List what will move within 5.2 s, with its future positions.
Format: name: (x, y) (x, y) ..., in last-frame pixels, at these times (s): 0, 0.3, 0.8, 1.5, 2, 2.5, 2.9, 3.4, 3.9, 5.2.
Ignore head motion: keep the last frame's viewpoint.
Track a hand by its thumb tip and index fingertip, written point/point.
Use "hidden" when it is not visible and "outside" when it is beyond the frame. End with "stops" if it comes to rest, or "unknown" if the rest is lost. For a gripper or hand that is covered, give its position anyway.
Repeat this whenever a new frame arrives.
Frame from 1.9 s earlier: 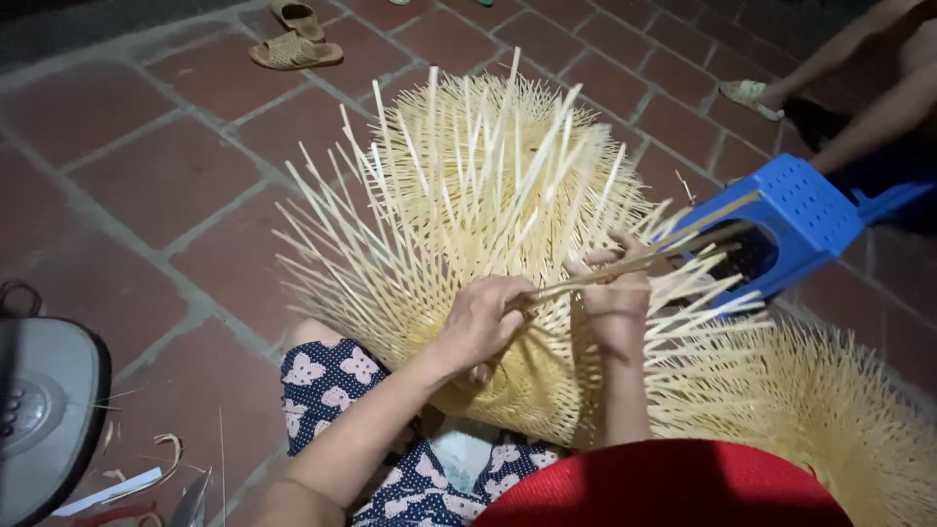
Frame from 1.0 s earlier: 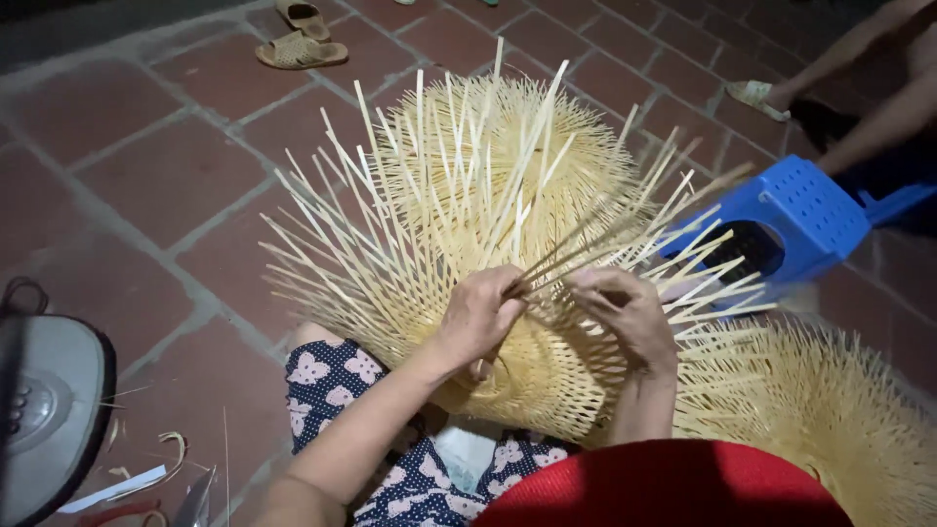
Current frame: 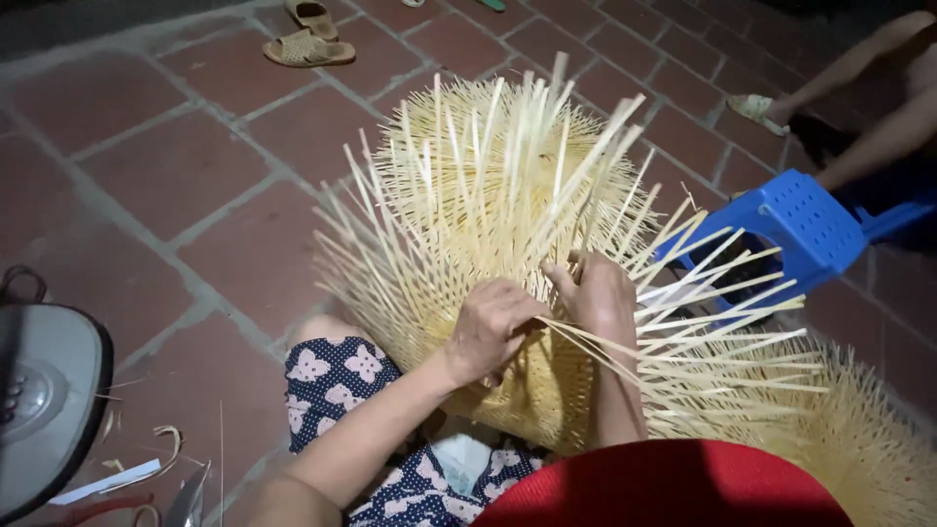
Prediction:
left hand: (547, 314)/(540, 314) (527, 297)/(518, 294) (518, 291)/(516, 300) (509, 286)/(486, 279) (526, 302)/(495, 261) (532, 313)/(527, 294) (534, 316)/(527, 317) stops
right hand: (548, 271)/(570, 261) (572, 298)/(570, 288) (566, 268)/(586, 241) (581, 269)/(600, 251) (580, 277)/(578, 262) (578, 278)/(583, 267) (558, 284)/(560, 284) (568, 277)/(580, 251) (558, 281)/(560, 276) (532, 275)/(543, 284)

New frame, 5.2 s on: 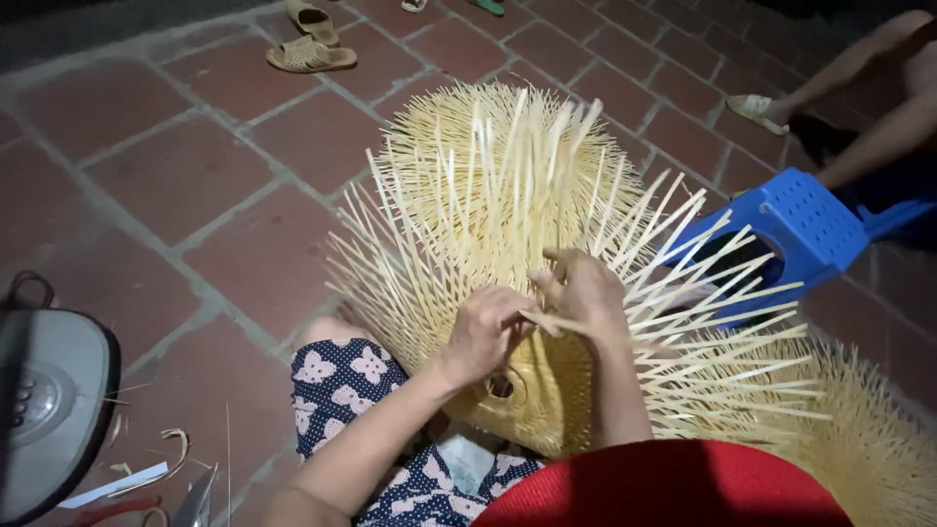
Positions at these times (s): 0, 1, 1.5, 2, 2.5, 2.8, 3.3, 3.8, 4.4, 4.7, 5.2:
unfinished woven bamboo basket with long loose strips: (539, 325) (543, 325) (536, 325) (557, 287) (515, 307) (516, 311) (515, 319) stops
left hand: (534, 311)/(528, 312) (533, 307)/(531, 309) (523, 308)/(515, 303) (512, 263)/(501, 266) (530, 281)/(526, 275) (540, 307)/(535, 276) (532, 309)/(532, 303) (546, 324)/(539, 311) (538, 321)/(541, 312) (532, 309)/(531, 303) (535, 306)/(529, 307)
right hand: (533, 275)/(544, 284) (533, 268)/(547, 266) (565, 292)/(559, 280) (583, 252)/(576, 252) (594, 267)/(594, 254) (592, 274)/(613, 261) (591, 294)/(601, 276) (568, 297)/(576, 283) (577, 286)/(591, 263) (577, 287)/(578, 278) (586, 308)/(588, 301)

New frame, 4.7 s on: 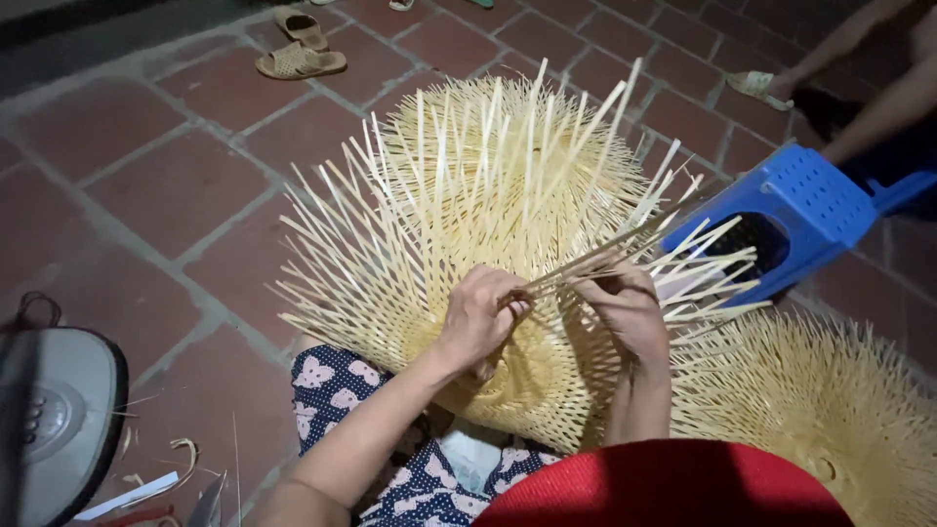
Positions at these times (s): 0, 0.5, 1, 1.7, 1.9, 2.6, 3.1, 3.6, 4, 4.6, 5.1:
right hand: (568, 275)/(569, 266) (578, 295)/(580, 288) (553, 266)/(576, 249) (568, 294)/(565, 284) (568, 273)/(572, 247) (571, 271)/(574, 258) (563, 270)/(563, 264) (548, 265)/(573, 238) (555, 290)/(561, 278) (559, 269)/(565, 265) (551, 276)/(556, 277)

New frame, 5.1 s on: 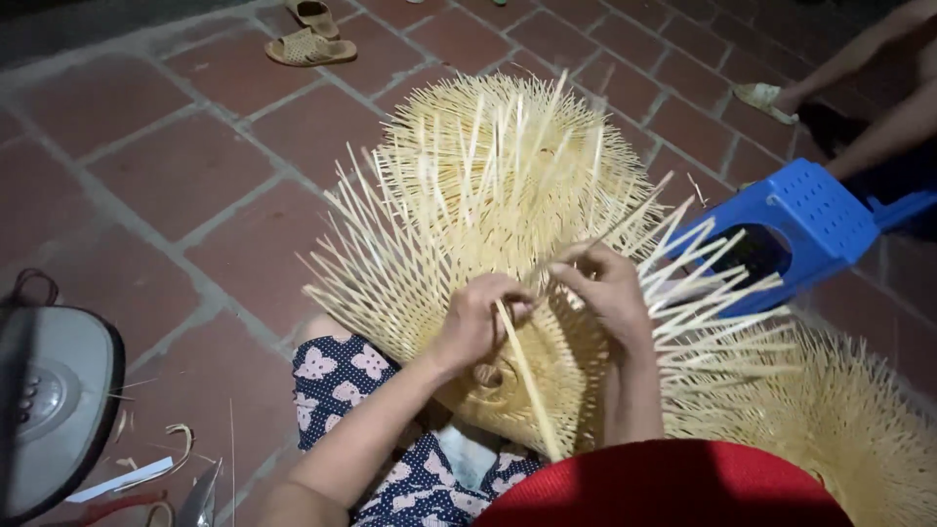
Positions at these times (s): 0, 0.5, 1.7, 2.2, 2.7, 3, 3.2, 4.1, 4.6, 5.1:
unfinished woven bamboo basket with long loose strips: (527, 319) (536, 325) (536, 308) (503, 303) (550, 173) (475, 312) (474, 319) (476, 321) (458, 309) (466, 310)
left hand: (535, 301)/(532, 300) (545, 316)/(542, 314) (517, 275)/(515, 272) (545, 272)/(541, 270) (594, 219)/(600, 219) (538, 298)/(536, 309) (540, 305)/(535, 314) (555, 327)/(546, 322) (537, 291)/(532, 290) (552, 312)/(548, 310)
right hand: (558, 276)/(564, 277) (544, 279)/(555, 279) (555, 242)/(557, 244) (582, 230)/(576, 236) (617, 213)/(610, 214) (580, 267)/(578, 262) (586, 277)/(603, 249) (573, 276)/(581, 273) (578, 287)/(580, 281) (552, 275)/(549, 265)

